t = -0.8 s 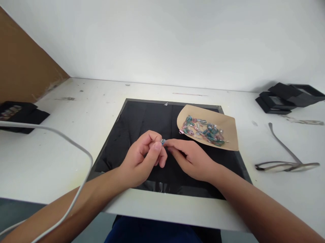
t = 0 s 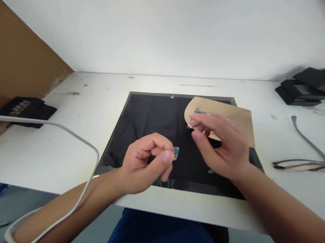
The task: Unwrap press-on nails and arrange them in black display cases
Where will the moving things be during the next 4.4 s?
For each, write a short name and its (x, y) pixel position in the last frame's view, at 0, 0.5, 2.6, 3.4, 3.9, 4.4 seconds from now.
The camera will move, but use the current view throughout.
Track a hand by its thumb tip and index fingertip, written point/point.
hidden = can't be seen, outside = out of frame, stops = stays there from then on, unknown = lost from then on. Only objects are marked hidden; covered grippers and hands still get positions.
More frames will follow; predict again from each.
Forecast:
teal press-on nail with yellow tab: (176, 153) (180, 151) (196, 155) (194, 157) (191, 155) (200, 152)
left hand: (169, 155)/(171, 160) (178, 152)/(175, 162) unknown
right hand: (195, 132)/(190, 118) (174, 159)/(177, 143) (187, 155)/(186, 151) (186, 157)/(188, 153) (188, 153)/(187, 149) (194, 159)/(191, 148)

